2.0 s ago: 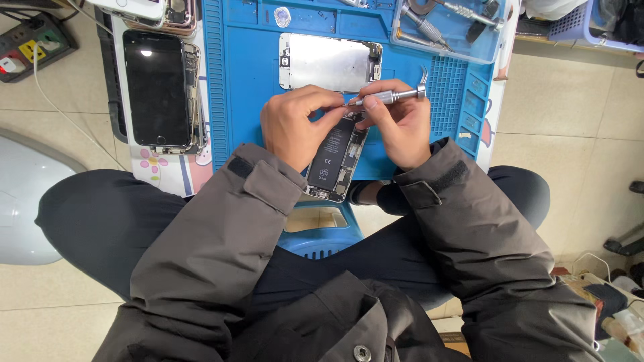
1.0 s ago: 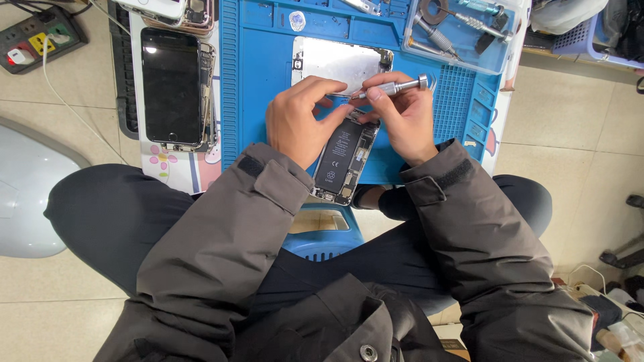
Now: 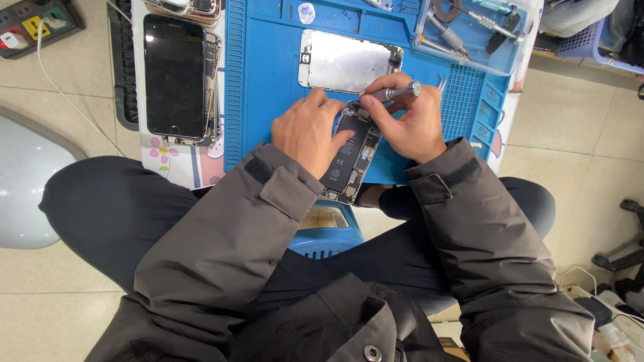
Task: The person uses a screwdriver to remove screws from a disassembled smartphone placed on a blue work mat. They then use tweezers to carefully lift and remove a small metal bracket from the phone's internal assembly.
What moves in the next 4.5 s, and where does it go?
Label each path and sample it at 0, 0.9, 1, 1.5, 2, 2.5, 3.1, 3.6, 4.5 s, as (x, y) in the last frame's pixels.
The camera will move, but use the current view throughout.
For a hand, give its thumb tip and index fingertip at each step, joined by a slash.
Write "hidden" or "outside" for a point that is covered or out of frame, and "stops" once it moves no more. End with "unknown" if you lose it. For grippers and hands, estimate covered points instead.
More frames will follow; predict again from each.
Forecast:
silver precision screwdriver: (391, 94) (389, 95) (388, 96) (388, 98) (389, 96) (390, 97) (396, 95) (399, 94) (428, 93)
left hand: (350, 134)/(341, 107) (349, 132)/(340, 106) (349, 133)/(341, 107) (349, 132)/(341, 106) (350, 132)/(340, 107) (350, 133)/(341, 108) (348, 123)/(341, 103) (353, 108)/(350, 104) (367, 100)/(369, 98)
right hand: (367, 94)/(368, 89) (362, 96)/(366, 90) (362, 96)/(365, 90) (362, 97)/(363, 91) (363, 96)/(365, 92) (363, 96)/(366, 91) (372, 93)/(373, 89) (374, 99)/(375, 90) (408, 91)/(405, 85)

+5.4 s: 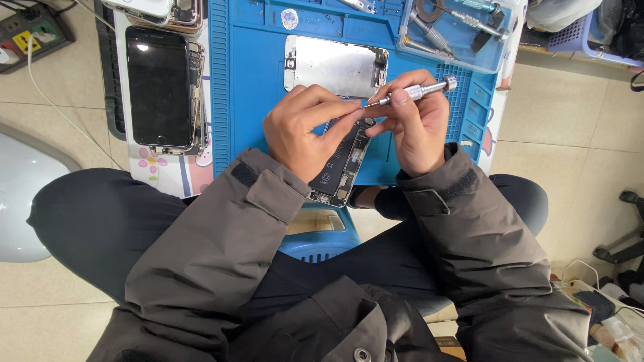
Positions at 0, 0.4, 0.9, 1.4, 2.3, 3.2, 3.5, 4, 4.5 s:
silver precision screwdriver: (413, 94) (411, 94) (410, 95) (405, 92) (376, 102) (377, 104) (380, 103) (377, 104) (384, 99)
left hand: (354, 108)/(361, 106) (355, 108)/(360, 106) (356, 108)/(360, 105) (357, 109)/(357, 95) (342, 128)/(333, 105) (342, 128)/(333, 105) (343, 128)/(333, 105) (342, 128)/(333, 106) (341, 121)/(335, 104)
right hand: (400, 92)/(394, 89) (398, 94)/(391, 89) (394, 94)/(390, 91) (391, 92)/(388, 88) (352, 102)/(354, 95) (354, 102)/(356, 98) (356, 101)/(358, 98) (353, 101)/(353, 98) (360, 98)/(362, 95)

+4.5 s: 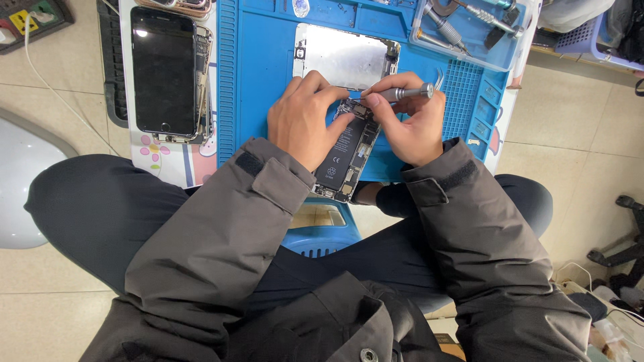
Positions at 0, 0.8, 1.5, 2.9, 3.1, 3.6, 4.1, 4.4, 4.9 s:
silver precision screwdriver: (397, 94) (415, 89) (416, 88) (416, 88) (415, 87) stops
left hand: (350, 115)/(345, 97) (352, 97)/(354, 97) (357, 97)/(363, 95) (361, 98)/(366, 95) stops
right hand: (372, 91)/(375, 89) (397, 89)/(395, 84) (402, 86)/(396, 82) stops

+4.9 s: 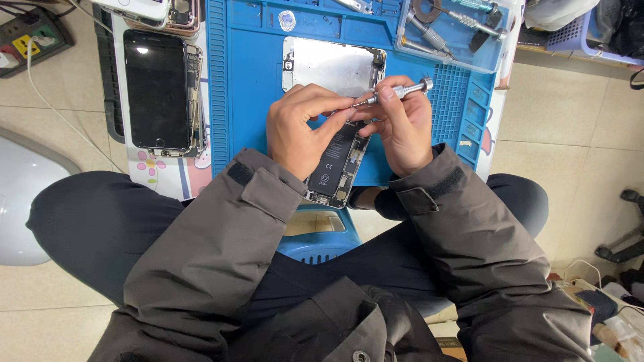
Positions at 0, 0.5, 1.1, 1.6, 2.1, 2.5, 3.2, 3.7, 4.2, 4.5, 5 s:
silver precision screwdriver: (395, 93) (395, 93) (383, 93) (377, 97) (374, 100) (373, 101) (370, 103) (363, 103) (358, 96) (347, 97) (339, 102)
left hand: (349, 107)/(355, 100) (351, 110)/(355, 93) (334, 126)/(327, 102) (331, 123)/(328, 105) (332, 123)/(329, 107) (331, 122)/(328, 108) (331, 122)/(328, 107) (331, 122)/(329, 106) (337, 122)/(330, 107) stops
right hand: (388, 89)/(379, 87) (387, 89)/(379, 88) (362, 94)/(363, 89) (356, 97)/(358, 93) (352, 99)/(354, 95) (353, 100)/(354, 97) (350, 101)/(352, 97) (340, 100)/(344, 95) (346, 102)/(358, 77) (350, 90)/(345, 83) (337, 89)/(339, 92)

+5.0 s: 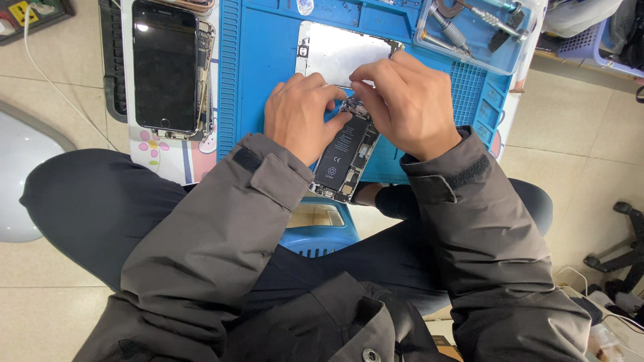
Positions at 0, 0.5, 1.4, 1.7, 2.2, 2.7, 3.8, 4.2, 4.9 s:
silver precision screwdriver: (358, 95) (356, 93) (358, 92) (357, 93) (355, 97) (385, 94) (382, 211) (384, 245) (386, 253)
opened smartphone body with exposed battery: (344, 151) (345, 151) (344, 150) (344, 150) (344, 150) (347, 150) (370, 156) (381, 181) (378, 186)
left hand: (349, 114)/(344, 100) (349, 115)/(342, 101) (349, 114)/(344, 101) (350, 114)/(344, 100) (349, 114)/(345, 99) (349, 114)/(344, 98) (372, 113)/(371, 96) (393, 131)/(404, 117) (390, 135)/(401, 121)
right hand: (358, 80)/(359, 83) (355, 78)/(362, 81) (360, 73)/(365, 74) (360, 75)/(359, 70) (359, 79)/(351, 73) (393, 81)/(389, 63) (357, 204)/(367, 223) (355, 240)/(373, 239) (358, 248)/(361, 238)

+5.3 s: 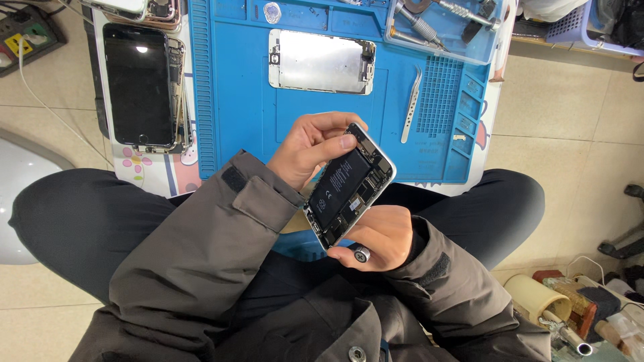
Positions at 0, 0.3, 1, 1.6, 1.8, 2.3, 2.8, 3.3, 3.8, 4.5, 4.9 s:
silver precision screwdriver: (360, 252) (373, 213) (370, 197) (372, 195) (372, 195) (375, 195) (376, 194) (374, 195) (372, 196) (445, 118) (429, 100)
opened smartphone body with exposed battery: (349, 186) (343, 160) (338, 159) (337, 158) (338, 158) (337, 158) (337, 156) (339, 156) (336, 158) (330, 150) (330, 151)
left hand: (358, 139)/(369, 125) (333, 109)/(335, 96) (325, 110)/(327, 107) (322, 109)/(323, 103) (323, 112)/(325, 102) (317, 112)/(320, 108) (319, 109)/(321, 102) (324, 114)/(322, 104) (331, 113)/(322, 97) (327, 117)/(326, 108) (325, 112)/(327, 104)
right hand: (331, 245)/(337, 238) (354, 201)/(357, 213) (355, 190)/(367, 212) (356, 190)/(366, 211) (356, 190)/(366, 212) (357, 189)/(364, 212) (360, 190)/(361, 208) (358, 190)/(362, 208) (355, 189)/(362, 209) (434, 100)/(432, 106) (414, 100)/(423, 103)

